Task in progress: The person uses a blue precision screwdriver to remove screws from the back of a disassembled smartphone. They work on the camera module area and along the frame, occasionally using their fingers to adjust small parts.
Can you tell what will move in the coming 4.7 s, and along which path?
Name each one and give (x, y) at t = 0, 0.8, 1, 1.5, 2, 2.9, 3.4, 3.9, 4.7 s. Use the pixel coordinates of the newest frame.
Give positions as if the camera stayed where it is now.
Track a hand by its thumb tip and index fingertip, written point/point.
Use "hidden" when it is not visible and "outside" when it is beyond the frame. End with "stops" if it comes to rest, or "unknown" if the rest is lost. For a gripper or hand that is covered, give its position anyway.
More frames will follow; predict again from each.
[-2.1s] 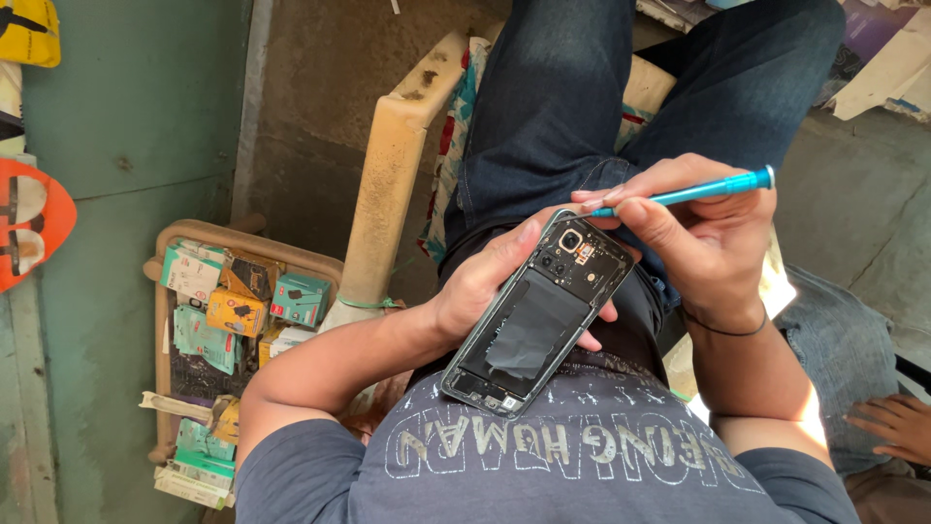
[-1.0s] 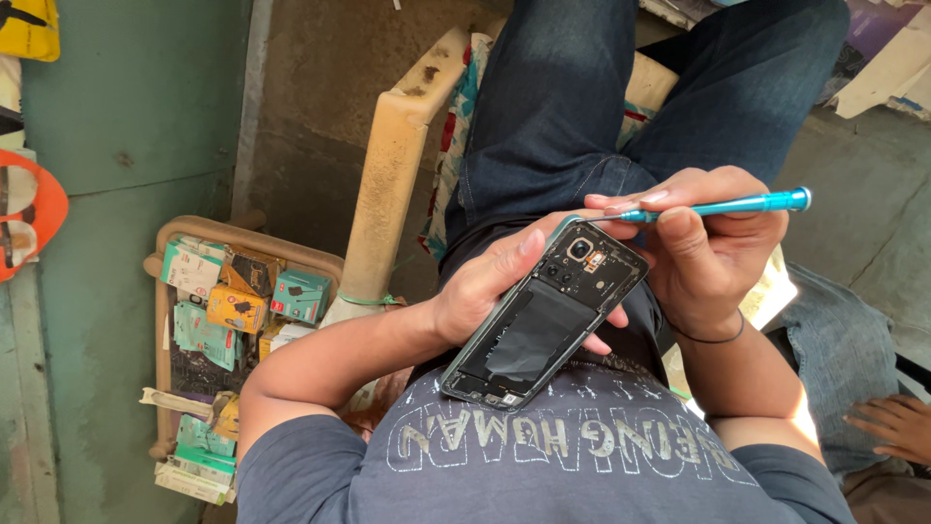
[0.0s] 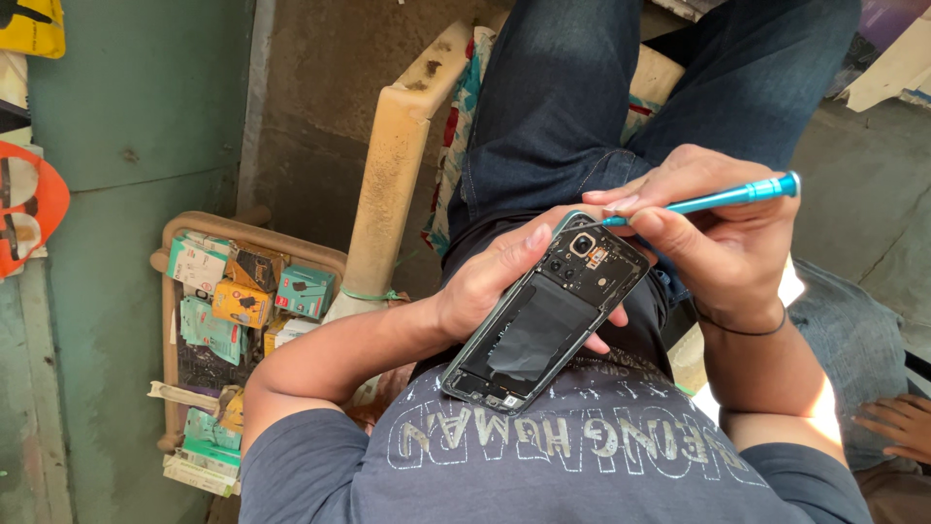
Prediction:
blue precision screwdriver: (692, 204) (651, 306) (644, 301) (638, 302) (635, 305) (633, 307) (621, 301) (628, 303) (643, 294)
left hand: (541, 223)/(615, 223) (527, 213)/(610, 215) (526, 213)/(608, 212) (528, 216)/(604, 215) (527, 217)/(605, 221) (527, 223)/(604, 226) stops
right hand: (641, 206)/(635, 209) (608, 281)/(624, 275) (596, 281)/(611, 272) (590, 272)/(612, 259) (585, 292)/(609, 276) (591, 286)/(614, 280) (581, 279)/(604, 271) (588, 283)/(610, 279) (606, 275)/(631, 267)

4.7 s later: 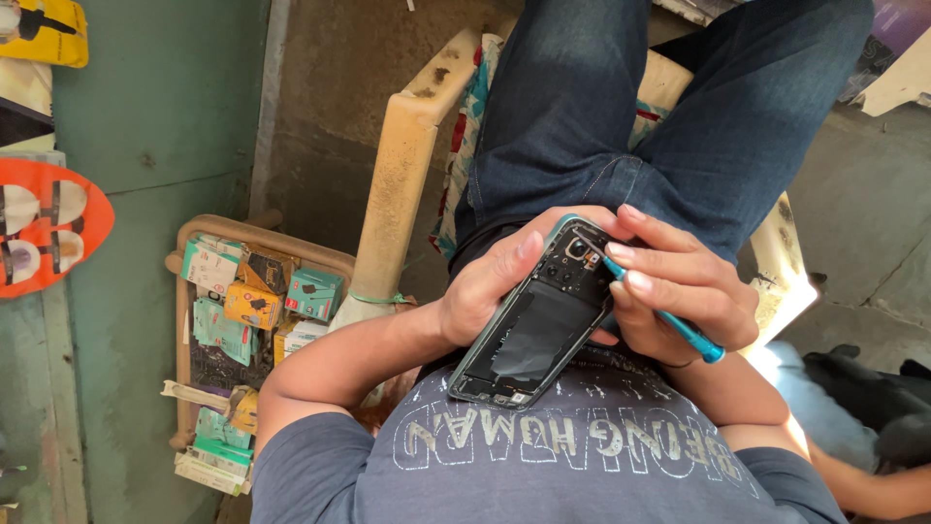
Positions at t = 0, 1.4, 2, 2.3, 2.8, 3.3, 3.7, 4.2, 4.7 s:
blue precision screwdriver: (652, 298) (645, 294) (628, 298) (629, 294) (628, 301) (629, 299) (629, 298) (646, 292) (628, 302)
right hand: (615, 279)/(640, 271) (607, 272)/(630, 263) (587, 280)/(605, 271) (590, 277)/(607, 268) (589, 280)/(605, 273) (595, 281)/(608, 274) (588, 273)/(607, 265) (605, 274)/(626, 266) (589, 285)/(606, 274)

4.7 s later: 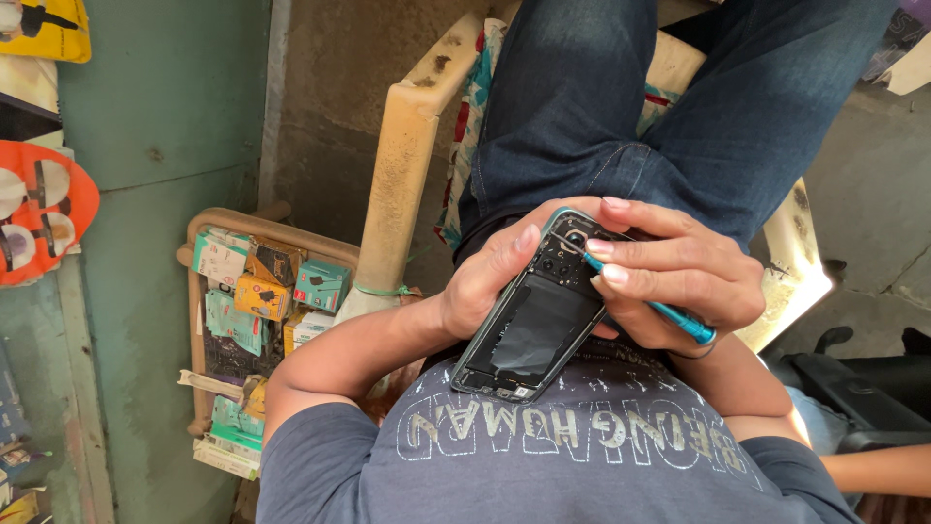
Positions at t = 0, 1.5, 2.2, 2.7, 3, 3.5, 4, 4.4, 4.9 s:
right hand: (598, 275)/(616, 264) (601, 265)/(619, 260) (603, 263)/(623, 258) (601, 267)/(617, 260) (604, 258)/(624, 253) (598, 255)/(618, 247) (596, 265)/(616, 255) (607, 267)/(628, 259) (594, 271)/(614, 260)

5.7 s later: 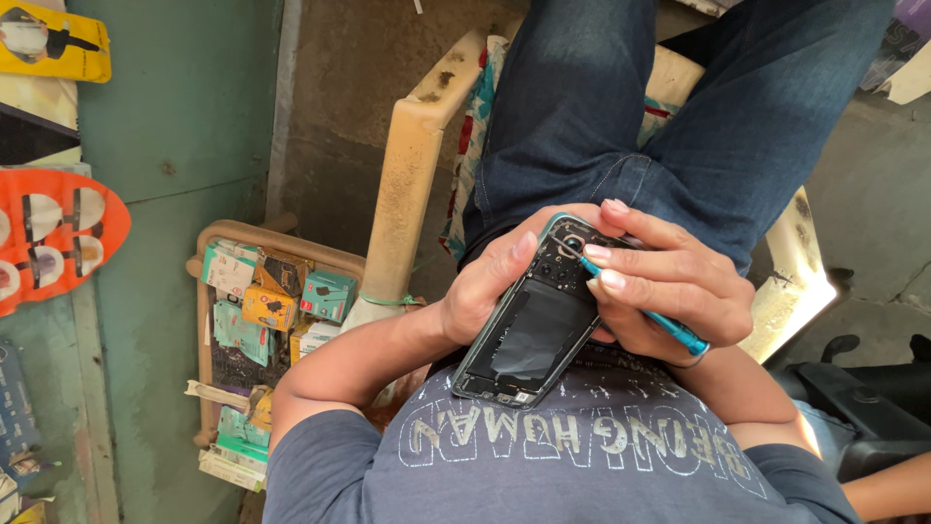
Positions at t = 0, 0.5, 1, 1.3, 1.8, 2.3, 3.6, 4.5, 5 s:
opened black smartphone: (541, 310) (543, 300) (571, 293) (563, 299) stops
blue precision screwdriver: (636, 303) (679, 281) (723, 200) (708, 198) (702, 199) (703, 198) (695, 188) stops
left hand: (525, 228)/(600, 227) (519, 216)/(597, 209) (537, 235)/(575, 206) (534, 241)/(551, 216) (534, 242)/(550, 214) (528, 242)/(534, 223) (466, 204)/(463, 207) (382, 113)/(346, 153) (327, 61)/(284, 61)
right hand: (592, 275)/(611, 267) (662, 285)/(674, 253) (645, 248)/(684, 241) (628, 241)/(669, 245) (625, 242)/(665, 244) (625, 243)/(663, 246) (621, 234)/(655, 235) stops

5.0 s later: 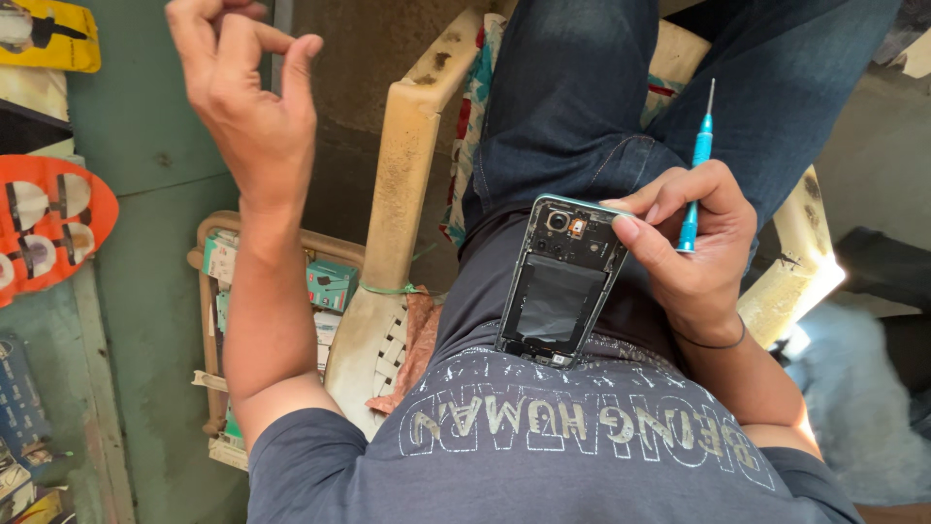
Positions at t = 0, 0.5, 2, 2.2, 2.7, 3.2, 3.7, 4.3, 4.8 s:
opened black smartphone: (563, 281) (574, 279) (578, 287) (579, 289) (579, 291) stops
blue precision screwdriver: (698, 167) (724, 167) (685, 197) (679, 194) (681, 204) (651, 229) (685, 233) (650, 217) (637, 236)
left hand: (320, 43)/(275, 44) (507, 186)/(611, 203) (567, 204)/(638, 255) (568, 205)/(640, 258) (565, 208)/(637, 261) (566, 213)/(632, 273) (566, 215)/(632, 281) (563, 214)/(634, 269) (564, 215)/(635, 270)
right hand: (622, 219)/(659, 220) (644, 217)/(680, 215) (646, 217)/(657, 186) (634, 207)/(648, 185) (630, 220)/(648, 195) (615, 245)/(623, 227) (614, 243)/(631, 230) (616, 218)/(636, 203) (597, 235)/(613, 233)

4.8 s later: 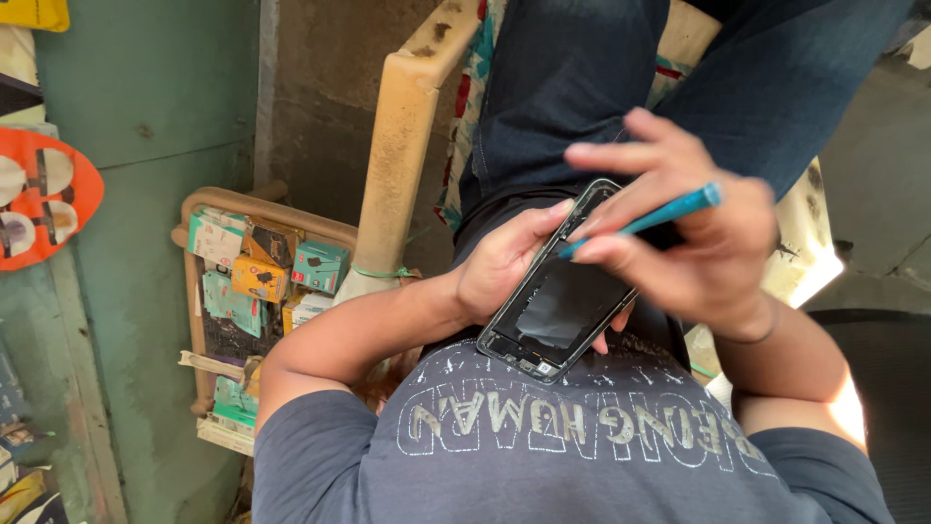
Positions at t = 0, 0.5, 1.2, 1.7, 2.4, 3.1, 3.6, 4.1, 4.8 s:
opened black smartphone: (572, 282) (575, 280) (586, 239) (577, 131) (565, 101) (575, 109) (597, 134) (591, 131) (590, 103)
blue precision screwdriver: (640, 224) (649, 241) (609, 314) (566, 318) (542, 297) (551, 246) (656, 222) (685, 127) (658, 191)
left hand: (562, 200)/(632, 258) (566, 196)/(631, 274) (558, 154)/(631, 156) (495, 43)/(624, 34) (457, 6)/(621, 9) (460, 27)/outside (491, 46)/(622, 11) (498, 28)/(618, 10) (491, 15)/(607, 54)
right hand: (598, 222)/(615, 221) (591, 244)/(603, 249) (568, 312)/(576, 287) (555, 316)/(550, 297) (531, 276)/(531, 268) (534, 235)/(537, 224) (578, 212)/(602, 186) (565, 133)/(606, 110) (555, 173)/(579, 172)

